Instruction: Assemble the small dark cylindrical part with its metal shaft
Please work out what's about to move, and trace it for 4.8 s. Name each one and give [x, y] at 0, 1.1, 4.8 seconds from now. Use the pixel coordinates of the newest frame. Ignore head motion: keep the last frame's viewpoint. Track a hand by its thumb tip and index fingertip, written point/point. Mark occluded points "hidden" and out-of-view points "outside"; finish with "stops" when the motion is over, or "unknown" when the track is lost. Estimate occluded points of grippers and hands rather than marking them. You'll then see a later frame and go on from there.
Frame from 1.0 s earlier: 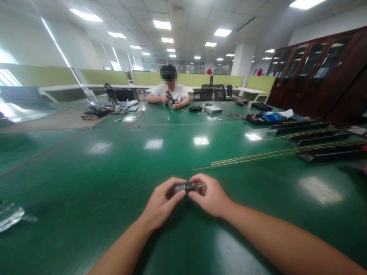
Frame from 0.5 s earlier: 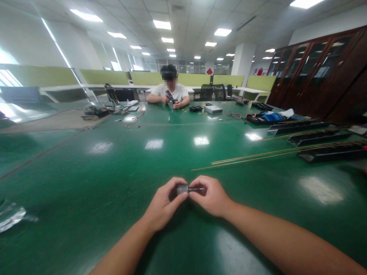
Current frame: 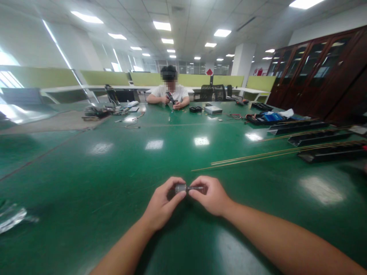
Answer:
small dark cylindrical part with metal shaft: [184, 188] [170, 177] hidden
left hand: [185, 191]/[185, 186] [171, 179]/[168, 175] unknown
right hand: [190, 192]/[190, 191] [195, 184]/[197, 188] [177, 225]/[177, 225]

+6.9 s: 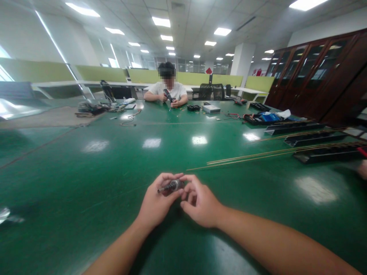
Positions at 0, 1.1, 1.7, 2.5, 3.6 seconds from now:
small dark cylindrical part with metal shaft: [173, 186] [181, 187] [181, 186] [175, 184] [158, 169]
left hand: [183, 189]/[176, 181] [181, 191]/[184, 181] [182, 191]/[182, 182] [178, 189]/[177, 178] [164, 170]/[159, 165]
right hand: [184, 205]/[179, 182] [187, 192]/[184, 184] [187, 189]/[185, 186] [189, 185]/[189, 183] [173, 218]/[186, 222]

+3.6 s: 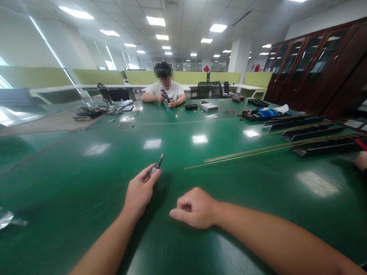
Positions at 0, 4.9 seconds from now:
right hand: [170, 216]/[183, 220] [174, 208]/[178, 203]

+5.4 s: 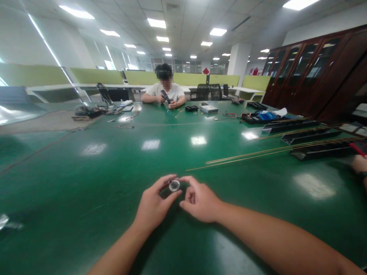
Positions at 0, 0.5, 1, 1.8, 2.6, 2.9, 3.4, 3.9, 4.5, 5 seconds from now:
small dark cylindrical part with metal shaft: [174, 185] [173, 191] [175, 190] [178, 193] [179, 193] [179, 193] [179, 193] [178, 192] [176, 191] [175, 190]
left hand: [178, 191]/[177, 179] [180, 193]/[176, 186] [179, 194]/[176, 187] [181, 197]/[182, 188] [181, 198]/[180, 190] [181, 199]/[180, 190] [181, 199]/[179, 189] [180, 198]/[178, 188] [179, 197]/[177, 186] [178, 195]/[175, 184]
right hand: [182, 205]/[178, 182] [184, 207]/[179, 185] [184, 205]/[178, 187] [187, 197]/[184, 190] [186, 197]/[184, 193] [185, 197]/[184, 193] [186, 196]/[185, 193] [185, 196]/[185, 192] [184, 194]/[186, 192] [185, 192]/[187, 190]

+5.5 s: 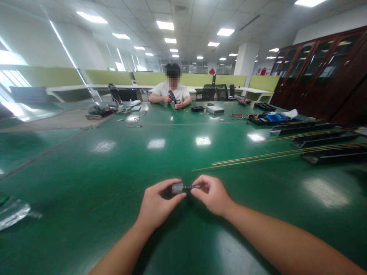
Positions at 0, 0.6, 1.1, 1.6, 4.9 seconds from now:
small dark cylindrical part with metal shaft: [180, 188] [179, 188] [178, 187] [167, 180] hidden
left hand: [184, 193]/[180, 183] [183, 193]/[180, 183] [182, 192]/[179, 182] [174, 183]/[165, 179] unknown
right hand: [192, 191]/[193, 189] [193, 190]/[194, 189] [193, 189]/[195, 188] [201, 175]/[203, 193] [178, 235]/[184, 225]

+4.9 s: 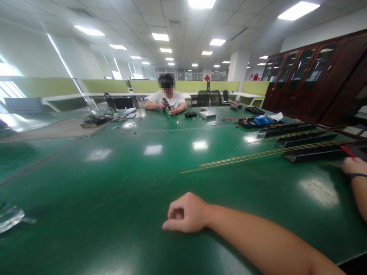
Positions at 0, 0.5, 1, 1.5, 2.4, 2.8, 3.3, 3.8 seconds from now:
small dark cylindrical part with metal shaft: hidden hidden [106, 200] [176, 194] [174, 194] [174, 191] stops
right hand: [163, 232]/[170, 223] [164, 230]/[170, 223] [184, 181]/[183, 198] [188, 184]/[187, 195] [184, 197]/[181, 190] [181, 194]/[180, 189] [181, 192]/[182, 185] [183, 191]/[183, 184]

